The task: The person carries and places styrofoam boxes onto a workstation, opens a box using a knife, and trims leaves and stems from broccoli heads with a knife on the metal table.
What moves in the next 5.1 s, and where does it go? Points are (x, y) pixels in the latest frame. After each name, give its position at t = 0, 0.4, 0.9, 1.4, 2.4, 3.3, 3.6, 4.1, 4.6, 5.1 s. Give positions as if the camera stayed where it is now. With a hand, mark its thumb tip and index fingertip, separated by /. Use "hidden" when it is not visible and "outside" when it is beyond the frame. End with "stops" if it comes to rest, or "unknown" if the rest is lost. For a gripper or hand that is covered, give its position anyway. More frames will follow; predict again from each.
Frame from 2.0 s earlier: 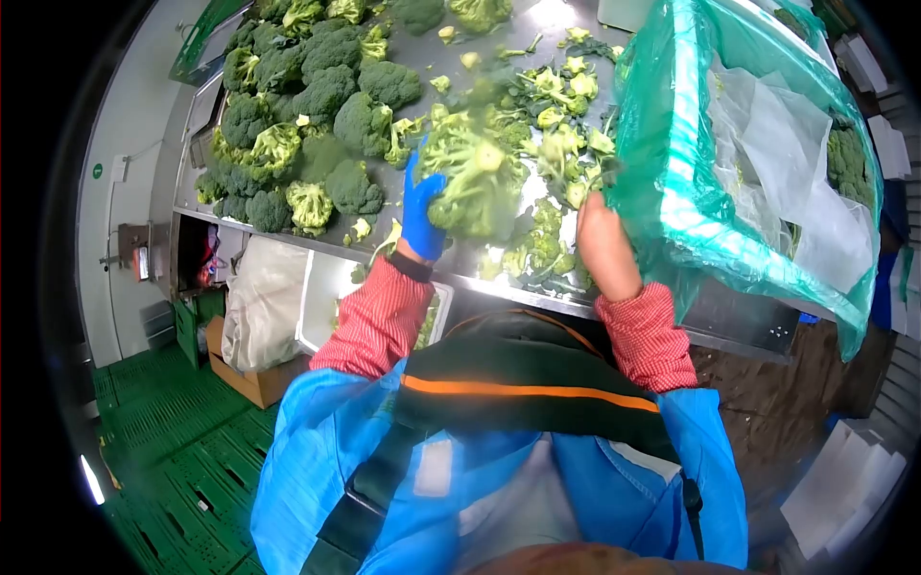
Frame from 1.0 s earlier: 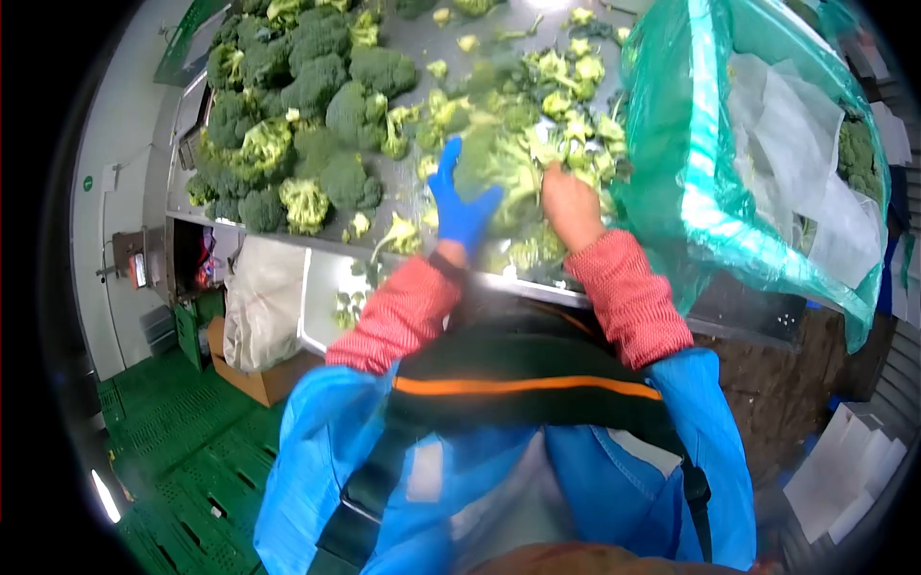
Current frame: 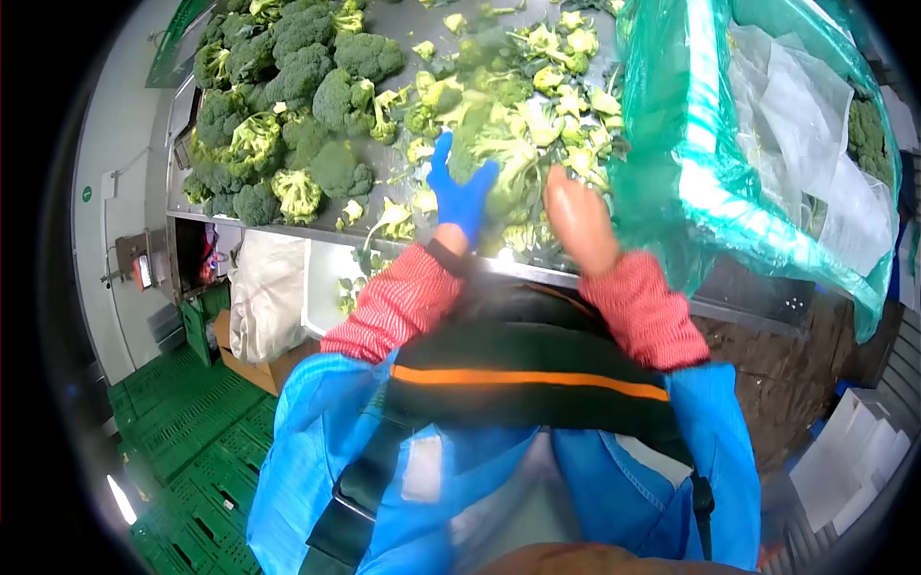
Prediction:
broccoli head: (492, 161) (476, 171) (495, 165) (461, 164) (428, 159) (448, 147) (356, 130) hidden hidden hidden
knife: (536, 160) (543, 150) (550, 166) (557, 145) (514, 200) (504, 114) (515, 112) hidden hidden hidden
broccoli head: (868, 139) (868, 139) (868, 139) (868, 139) (868, 139) (868, 139) (868, 139) (868, 139) (868, 139) (876, 164)
left hand: (494, 174)/(448, 143) (434, 180)/(443, 167) (482, 169)/(453, 140) (429, 178)/(430, 136) (429, 190)/(381, 119) (453, 183)/(409, 128) (311, 142)/(354, 100) outside (889, 161)/(900, 153) (858, 149)/(894, 150)
right hand: (556, 182)/(561, 186) (559, 184)/(567, 188) (554, 195)/(561, 199) (568, 180)/(577, 185) (521, 233)/(522, 249) (480, 163)/(495, 132) (496, 143)/(483, 135) (536, 227)/(537, 221) (685, 306)/(683, 286) (729, 313)/(719, 297)

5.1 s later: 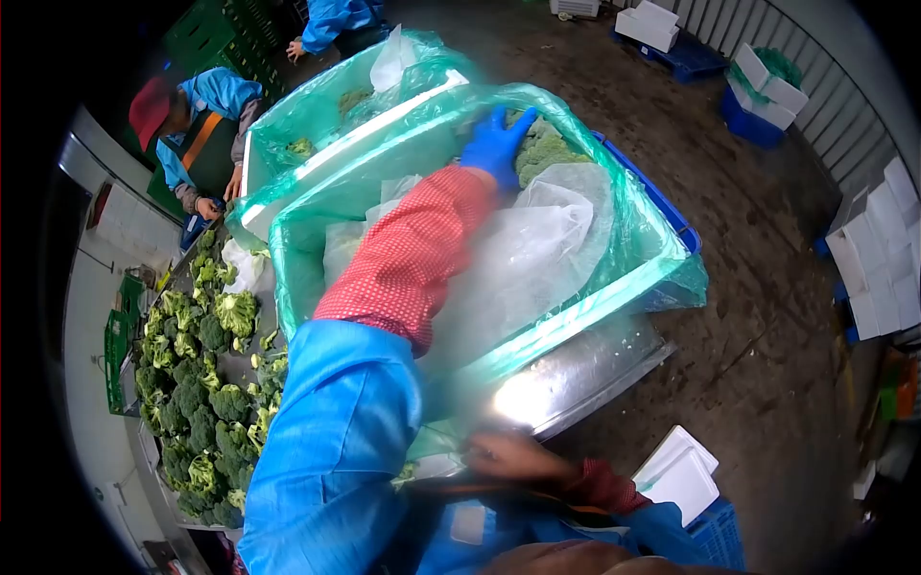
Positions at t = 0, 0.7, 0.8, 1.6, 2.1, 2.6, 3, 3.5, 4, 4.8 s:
knife: hidden hidden hidden hidden hidden (305, 476) (314, 461) (326, 465) (301, 428) (297, 457)
broccoli head: (544, 151) (237, 282) (219, 356) (311, 448) (306, 454) (288, 470) (298, 473) (304, 468) (299, 476) (261, 463)
left hand: (513, 173)/(536, 113) (179, 298)/(222, 259) (175, 374)/(204, 340) (291, 461)/(307, 444) (289, 471)/(305, 450) (251, 463)/(274, 452) (262, 463)/(291, 459) (275, 462)/(298, 457) (272, 474)/(293, 464) (261, 485)/(240, 450)
right hand: (469, 462)/(467, 452) (397, 514)/(388, 498) (373, 518)/(363, 497) (340, 454)/(343, 451) (362, 454)/(366, 448) (326, 471)/(322, 471) (331, 456)/(326, 453) (335, 467)/(335, 462) (307, 441)/(314, 441) (307, 465)/(308, 457)

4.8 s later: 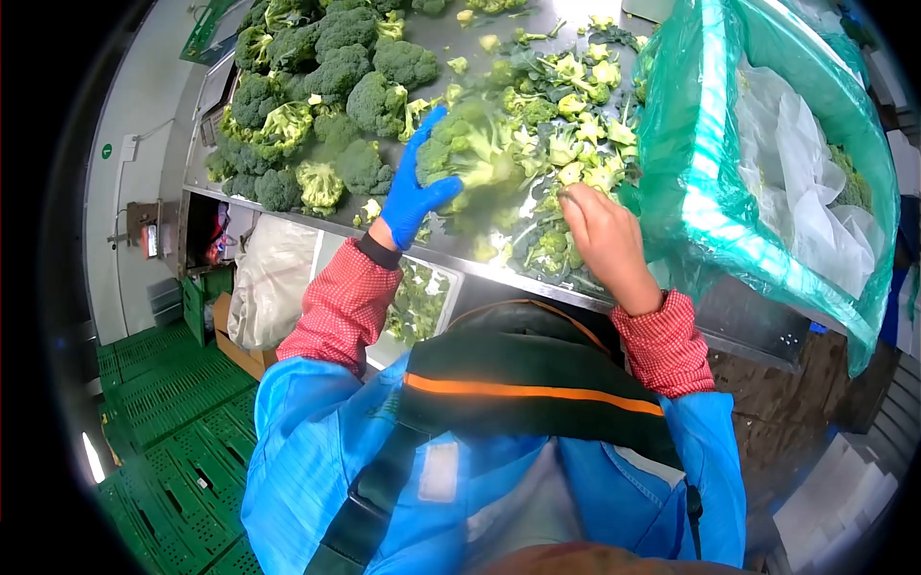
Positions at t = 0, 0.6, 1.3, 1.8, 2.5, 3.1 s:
knife: (554, 184) (548, 166) (520, 196) (534, 166) hidden hidden
broccoli head: (468, 152) (468, 159) (462, 167) (422, 181) hidden hidden
left hand: (461, 183)/(445, 115) (431, 162)/(441, 129) (457, 165)/(447, 135) (416, 181)/(409, 149) (312, 23)/(326, 23) (851, 197)/(882, 189)
right hand: (566, 204)/(569, 195) (554, 196)/(559, 169) (555, 220)/(562, 210) (548, 203)/(554, 200) (553, 254)/(562, 248) (644, 313)/(642, 293)

